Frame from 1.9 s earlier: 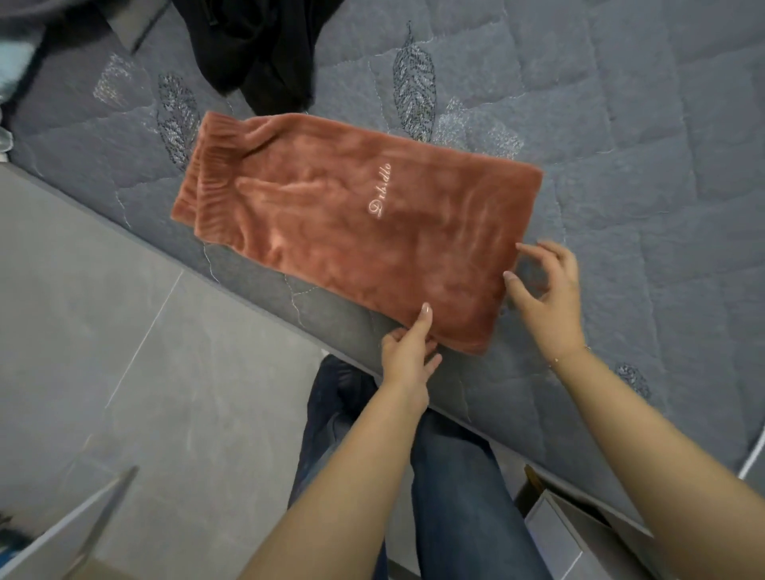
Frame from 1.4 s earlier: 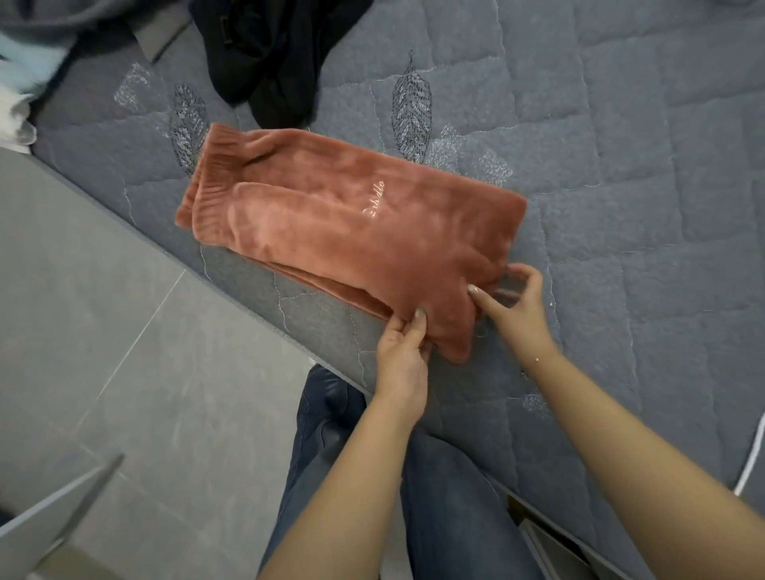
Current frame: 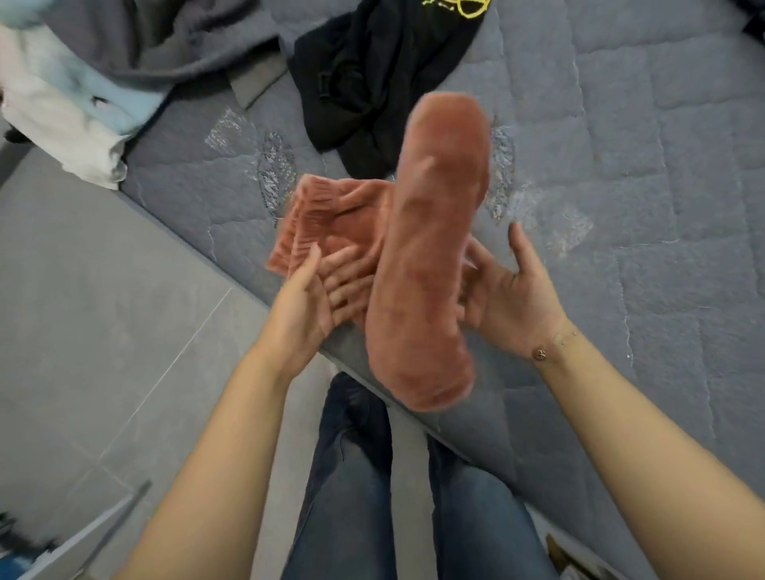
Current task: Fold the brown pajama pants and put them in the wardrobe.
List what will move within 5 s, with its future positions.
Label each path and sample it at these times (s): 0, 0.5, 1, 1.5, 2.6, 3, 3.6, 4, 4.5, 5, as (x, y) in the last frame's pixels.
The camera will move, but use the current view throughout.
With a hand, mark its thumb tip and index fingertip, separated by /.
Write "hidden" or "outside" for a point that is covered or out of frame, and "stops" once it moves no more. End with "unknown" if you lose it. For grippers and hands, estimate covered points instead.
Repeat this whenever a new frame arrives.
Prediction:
rust-brown fleece pajama pants: (406, 245) (360, 230) (358, 228) (347, 235) (23, 435) hidden hidden hidden hidden hidden
left hand: (316, 244)/(361, 249) (305, 268)/(304, 234) (298, 235)/(284, 221) (323, 247)/(277, 233) outside unknown
right hand: (502, 224)/(437, 233) (363, 238)/(363, 212) (353, 233)/(347, 196) (341, 228)/(330, 189) outside unknown

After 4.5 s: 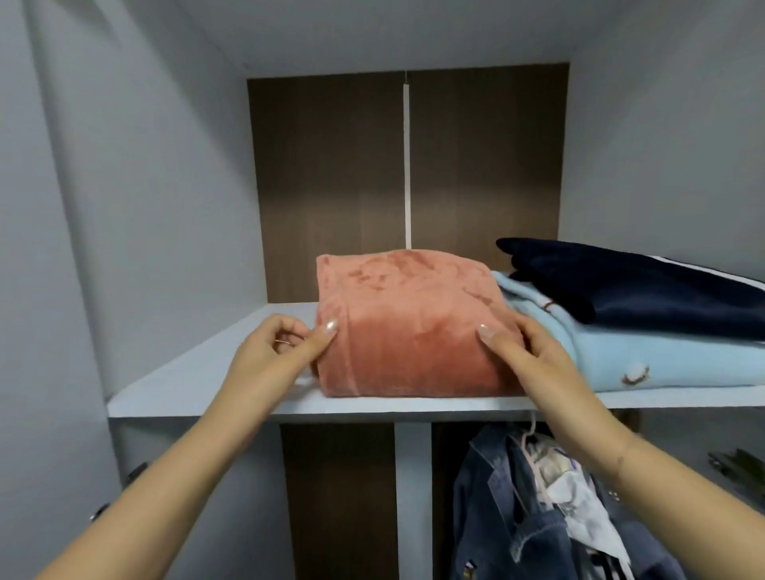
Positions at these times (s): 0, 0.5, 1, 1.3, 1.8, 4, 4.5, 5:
rust-brown fleece pajama pants: (416, 325) (420, 318) (411, 325) (404, 347) (418, 342) (418, 342) (523, 285) (627, 229)
folded navy garment with white stripe: (639, 291) (639, 291) (639, 291) (639, 291) (639, 291) (395, 285) (480, 232) (591, 164)
left hand: (335, 323)/(315, 332) (344, 328)/(335, 316) (390, 235)/(381, 234) (376, 304)/(372, 294) (448, 252)/(449, 265) (337, 264)/(327, 279) unknown
right hand: (479, 323)/(481, 306) (486, 318)/(496, 343) (420, 254)/(411, 250) (416, 299)/(409, 312) (495, 231)/(470, 236) (434, 263)/(436, 271) unknown

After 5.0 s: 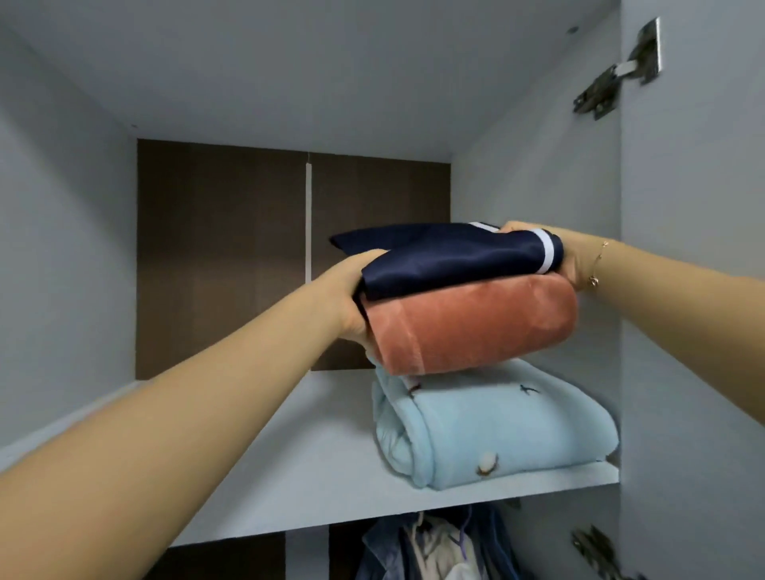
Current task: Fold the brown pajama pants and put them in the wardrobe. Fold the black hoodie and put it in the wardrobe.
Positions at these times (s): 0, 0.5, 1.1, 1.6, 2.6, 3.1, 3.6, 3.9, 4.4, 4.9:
rust-brown fleece pajama pants: (469, 323) (500, 370) (487, 370) (487, 370) (487, 370) hidden hidden hidden hidden hidden
folded navy garment with white stripe: (448, 257) (482, 300) (482, 324) (477, 320) (488, 490) hidden hidden hidden hidden hidden
left hand: (407, 266)/(407, 285) (455, 295)/(443, 308) (430, 326)/(422, 343) (447, 306)/(434, 328) unknown
right hand: (493, 262)/(482, 265) (512, 305)/(520, 318) (446, 307)/(445, 321) (446, 297)/(445, 309) unknown

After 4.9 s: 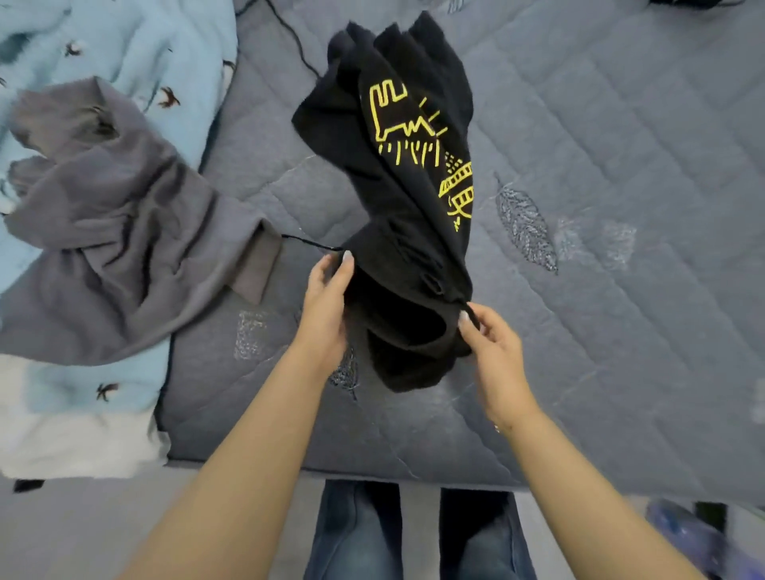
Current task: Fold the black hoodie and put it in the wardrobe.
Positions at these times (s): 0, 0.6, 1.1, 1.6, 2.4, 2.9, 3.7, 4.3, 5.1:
black shorts with yellow print: (400, 197) (430, 243) (498, 329) outside outside outside outside outside outside
left hand: (354, 256)/(345, 251) (405, 339)/(415, 328) (437, 308)/(460, 310) outside outside outside outside outside (686, 260)/(667, 254)
right hand: (458, 317)/(450, 308) (454, 425)/(447, 368) (664, 359)/(617, 343) outside outside outside outside outside (751, 403)/(740, 392)

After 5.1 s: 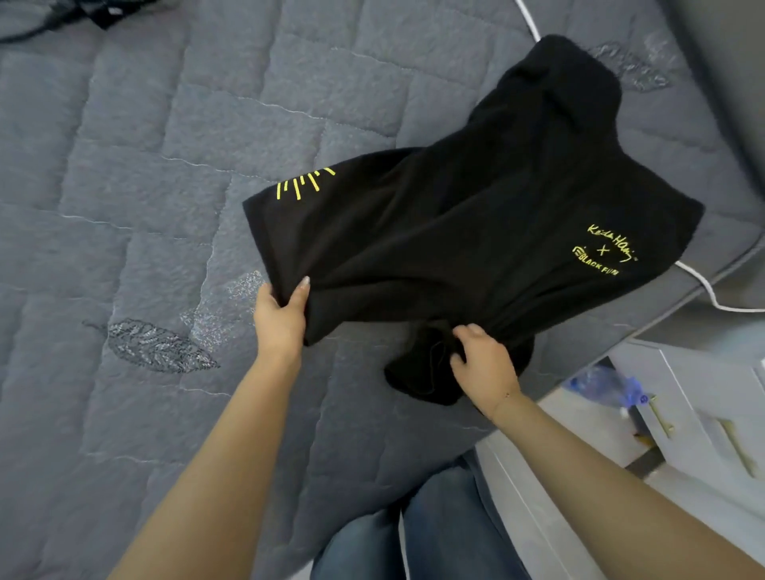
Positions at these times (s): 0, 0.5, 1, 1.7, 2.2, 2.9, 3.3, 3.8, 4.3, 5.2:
black shorts with yellow print: (478, 227) (475, 245) (490, 240) (475, 224) (458, 222) (462, 226) (476, 246) (515, 255) (520, 263) (433, 178)
left hand: (305, 279)/(295, 278) (305, 262)/(269, 269) (262, 201)/(275, 205) (332, 168)/(319, 181) (404, 197)/(379, 163) (515, 346)/(522, 352) (480, 368)/(495, 371) (505, 415)/(493, 395) (507, 433)/(504, 420) (331, 250)/(302, 250)
right hand: (457, 349)/(452, 337) (465, 277)/(459, 262) (507, 126)/(500, 82) (514, 48)/(515, 39) (451, 163)/(437, 123) (601, 306)/(587, 310) (629, 233)/(605, 239) (676, 246)/(656, 246) (678, 254)/(651, 257) (555, 95)/(538, 88)

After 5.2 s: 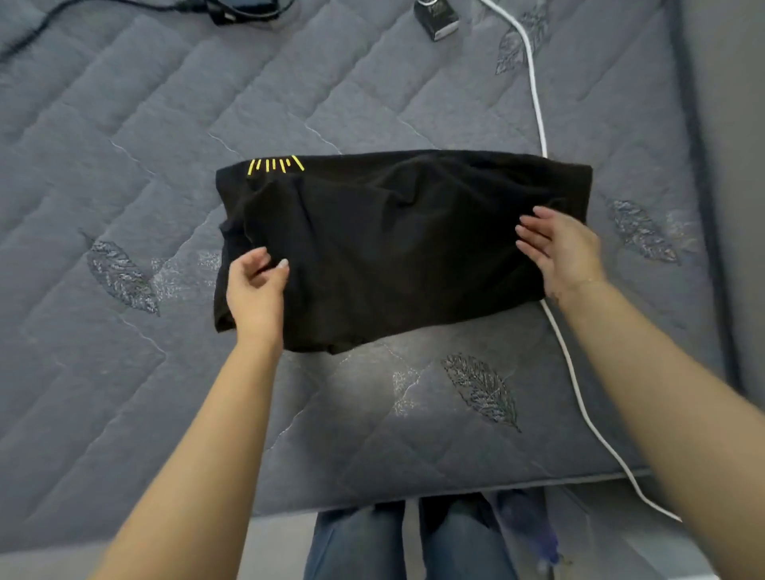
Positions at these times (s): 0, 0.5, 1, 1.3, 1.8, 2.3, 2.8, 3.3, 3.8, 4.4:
black shorts with yellow print: (400, 245) (404, 242) (428, 241) (421, 237) (431, 238) (403, 248) (491, 351) hidden hidden hidden
left hand: (285, 264)/(265, 253) (255, 285)/(241, 291) (425, 225)/(406, 213) (597, 197)/(541, 152) (440, 220)/(441, 201) (362, 239)/(355, 241) (17, 55)/(38, 44) unknown
right hand: (541, 224)/(532, 212) (524, 279)/(558, 292) (585, 285)/(577, 283) (569, 276)/(572, 255) (580, 230)/(577, 183) (554, 203)/(541, 197) outside unknown

